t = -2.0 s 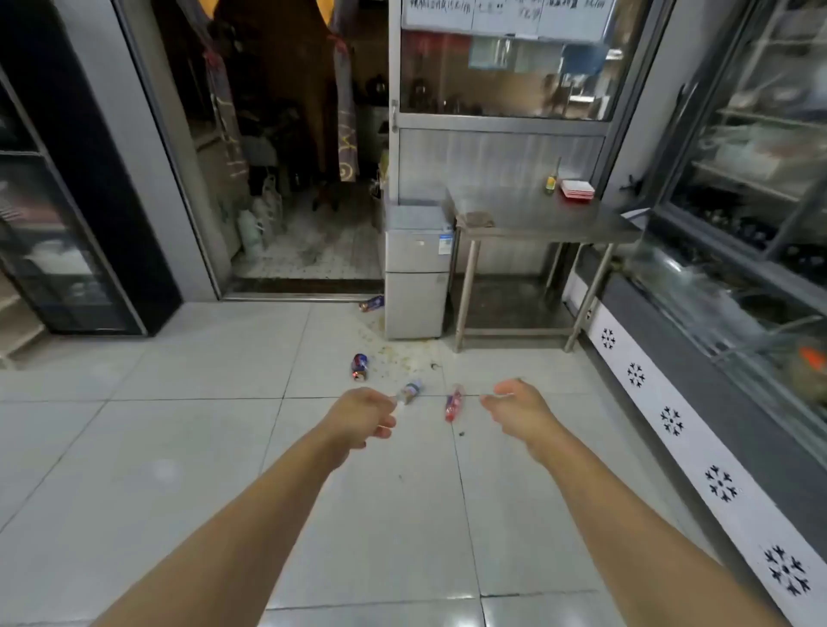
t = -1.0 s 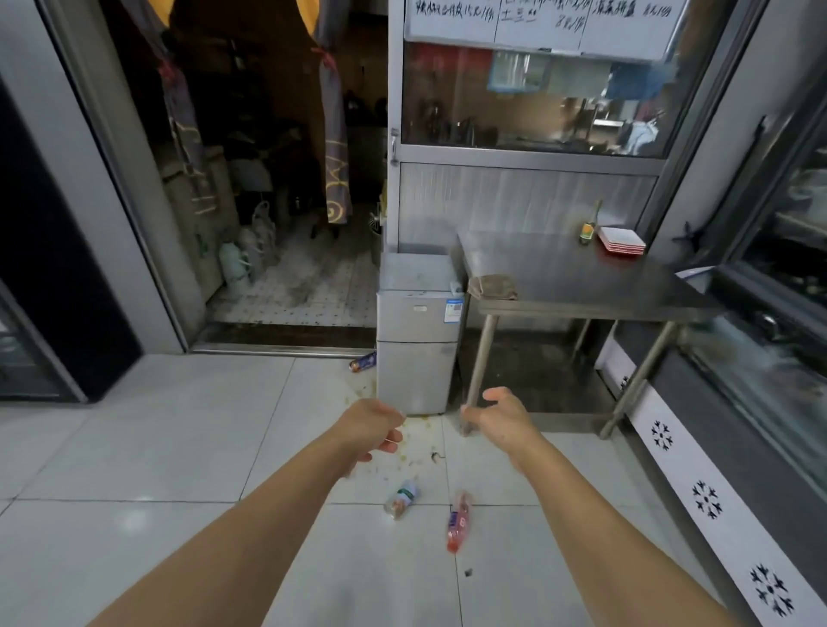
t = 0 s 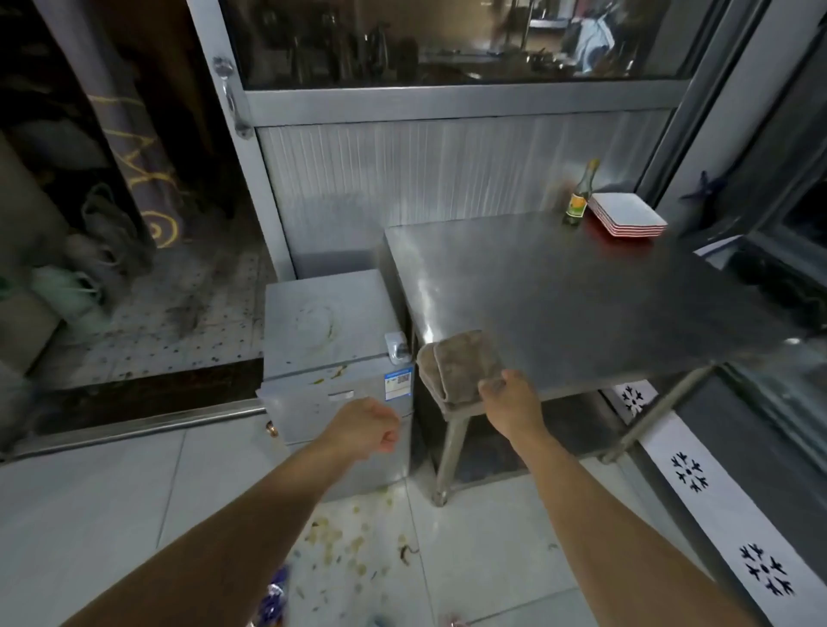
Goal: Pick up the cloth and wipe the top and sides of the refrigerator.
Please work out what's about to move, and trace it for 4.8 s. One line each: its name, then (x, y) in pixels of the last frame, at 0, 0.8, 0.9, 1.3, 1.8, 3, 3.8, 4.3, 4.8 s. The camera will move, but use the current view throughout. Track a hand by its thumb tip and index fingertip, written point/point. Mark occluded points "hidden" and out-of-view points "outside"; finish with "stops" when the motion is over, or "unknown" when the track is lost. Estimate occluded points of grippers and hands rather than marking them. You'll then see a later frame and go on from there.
brown cleaning cloth: (459, 366) (434, 361) (406, 355) (222, 358) (182, 333) (299, 296) (359, 297) (374, 280) (373, 277)
left hand: (394, 421)/(398, 425) (361, 371)/(365, 366) (329, 368)/(336, 360) (151, 369)/(182, 352) (104, 323)/(74, 314) (278, 260)/(289, 252) (310, 284)/(326, 274) (305, 286)/(322, 282) (306, 289)/(322, 282)
right hand: (481, 381)/(499, 378) (434, 333)/(440, 333) (403, 330)/(401, 325) (170, 336)/(147, 315) (185, 314)/(148, 307) (290, 275)/(291, 261) (343, 294)/(357, 275) (360, 277)/(371, 261) (358, 271)/(366, 261)

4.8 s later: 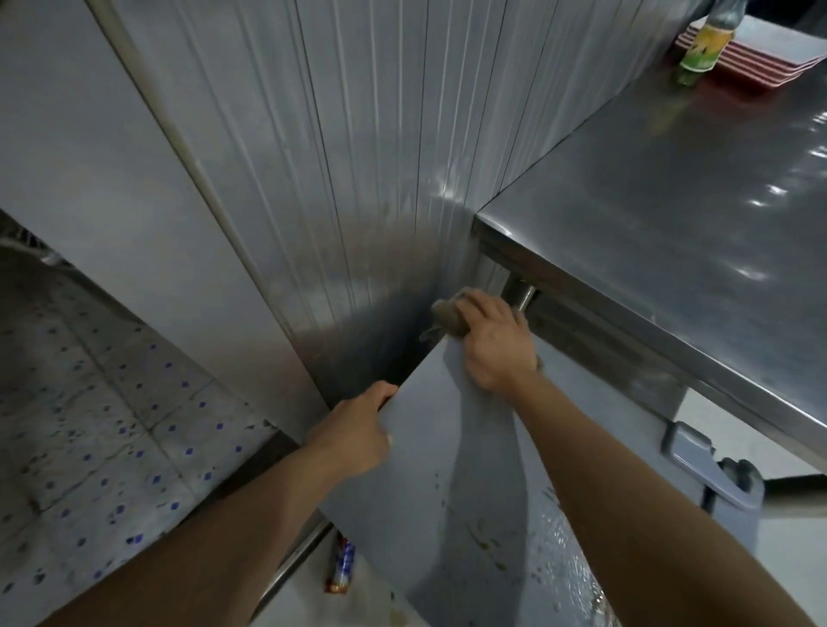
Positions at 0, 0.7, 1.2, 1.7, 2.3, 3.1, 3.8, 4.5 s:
brown cleaning cloth: (455, 317) (543, 342) (442, 343) (404, 367) (320, 480) (429, 504) (537, 404) (577, 361)
left hand: (392, 433)/(406, 394) (393, 432)/(406, 392) (391, 434)/(396, 401) (342, 498)/(331, 483) (270, 511)/(276, 460) (380, 478)/(378, 411) (426, 449)/(444, 389) (468, 426)/(483, 372)
right hand: (460, 330)/(453, 300) (538, 354)/(552, 338) (435, 354)/(429, 326) (415, 378)/(402, 352) (327, 521)/(294, 483) (442, 552)/(428, 496) (550, 435)/(543, 386) (573, 388)/(581, 346)

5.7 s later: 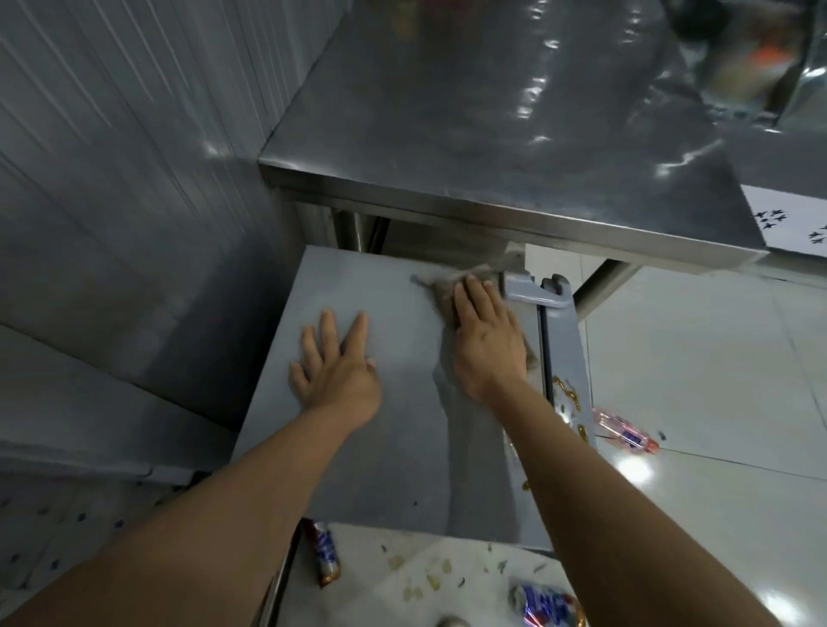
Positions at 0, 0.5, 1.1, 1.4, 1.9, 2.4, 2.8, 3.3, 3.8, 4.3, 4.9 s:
brown cleaning cloth: (463, 295) (447, 305) (471, 363) (479, 386) (376, 414) (396, 422) (489, 439) (495, 331) (477, 371) (460, 418) (489, 368)
left hand: (361, 354)/(357, 309) (352, 368)/(364, 312) (354, 435)/(370, 378) (340, 453)/(357, 394) (312, 463)/(326, 392) (321, 461)/(340, 397) (426, 466)/(433, 413) (451, 421)/(452, 366) (449, 419)/(452, 364) (448, 417)/(451, 362) (448, 329)/(457, 286)
right hand: (458, 324)/(462, 280) (439, 343)/(436, 299) (461, 431)/(468, 378) (473, 463)/(478, 406) (385, 534)/(370, 473) (404, 542)/(393, 485) (550, 546)/(535, 478) (547, 382)/(541, 335) (535, 436)/(527, 385) (537, 507)/(514, 444) (509, 413)/(511, 369)

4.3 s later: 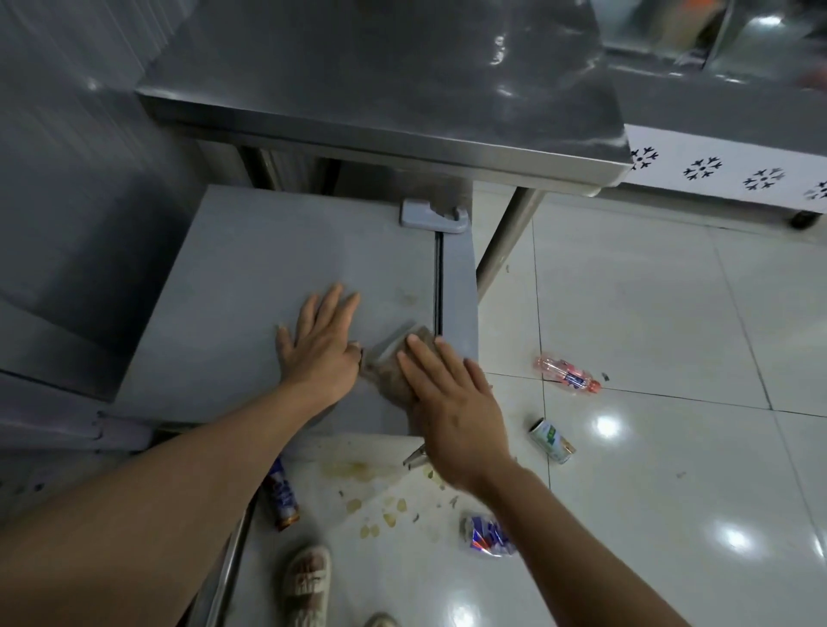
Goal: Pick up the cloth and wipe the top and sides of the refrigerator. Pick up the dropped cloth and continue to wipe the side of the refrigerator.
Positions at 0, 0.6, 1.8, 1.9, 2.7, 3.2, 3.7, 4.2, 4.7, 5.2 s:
brown cleaning cloth: (398, 362) (429, 318) (416, 259) (421, 271) hidden hidden (479, 388) stops
left hand: (348, 339)/(351, 287) (351, 260)/(359, 218) (352, 262)/(355, 208) (352, 261)/(355, 208) (351, 261)/(355, 211) (352, 259)/(356, 211) (419, 288)/(421, 239) (573, 353)/(568, 300) (566, 414)/(551, 374) (501, 416)/(490, 390)
right hand: (419, 406)/(400, 353) (399, 327)/(406, 290) (386, 238)/(392, 210) (391, 253)/(395, 224) (487, 263)/(462, 253) (496, 266)/(487, 255) (519, 287)/(522, 273) (602, 344)/(598, 326) (595, 402)/(591, 386) (521, 403)/(520, 391)

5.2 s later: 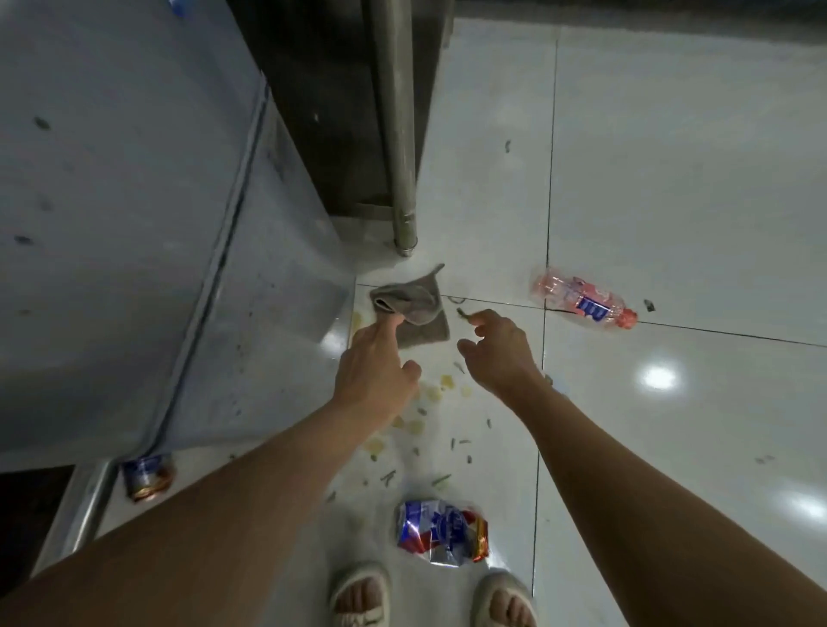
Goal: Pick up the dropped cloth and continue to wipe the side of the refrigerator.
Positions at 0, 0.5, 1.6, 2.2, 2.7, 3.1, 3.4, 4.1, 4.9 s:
brown cleaning cloth: (413, 310) (413, 310) (443, 313) (464, 222) hidden hidden hidden outside outside
left hand: (409, 358)/(399, 310) (401, 347)/(392, 315) (393, 350)/(383, 324) (273, 199)/(218, 78) unknown
right hand: (461, 337)/(469, 315) (438, 322)/(448, 307) (461, 275)/(455, 279) (585, 166)/(549, 99) unknown

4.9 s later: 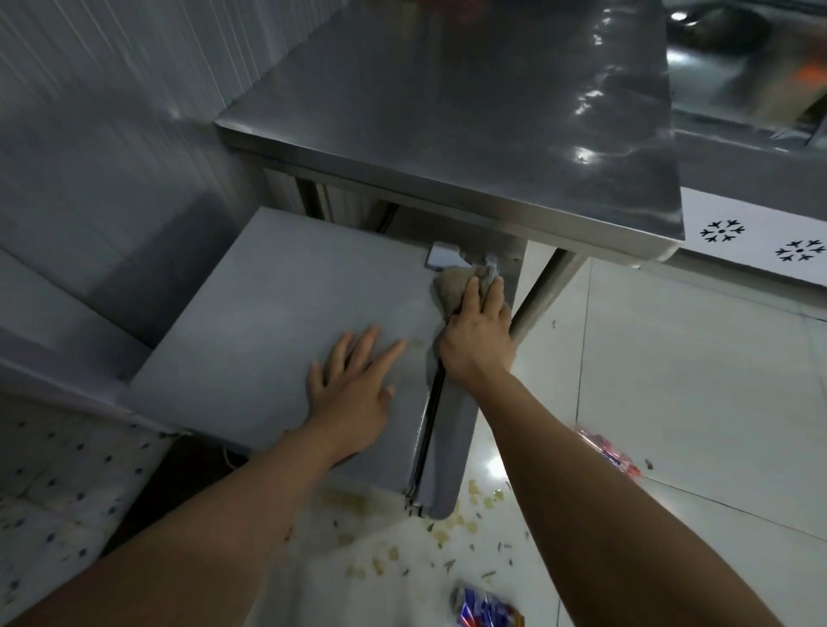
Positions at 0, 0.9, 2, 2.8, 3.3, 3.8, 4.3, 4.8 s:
brown cleaning cloth: (460, 290) (436, 385) (416, 459) (414, 494) (354, 487) (288, 462) (239, 440) (176, 419)
left hand: (385, 381)/(399, 334) (354, 416)/(380, 368) (322, 450)/(339, 408) (311, 460)/(328, 434) (264, 438)/(268, 421) (186, 430)/(185, 397) (146, 420)/(138, 384) (140, 415)/(110, 399)
right hand: (454, 320)/(475, 278) (432, 413)/(458, 367) (408, 498)/(438, 455) (395, 500)/(413, 496) (344, 487)/(331, 476) (283, 462)/(254, 450) (240, 440)/(202, 425) (188, 424)/(145, 406)

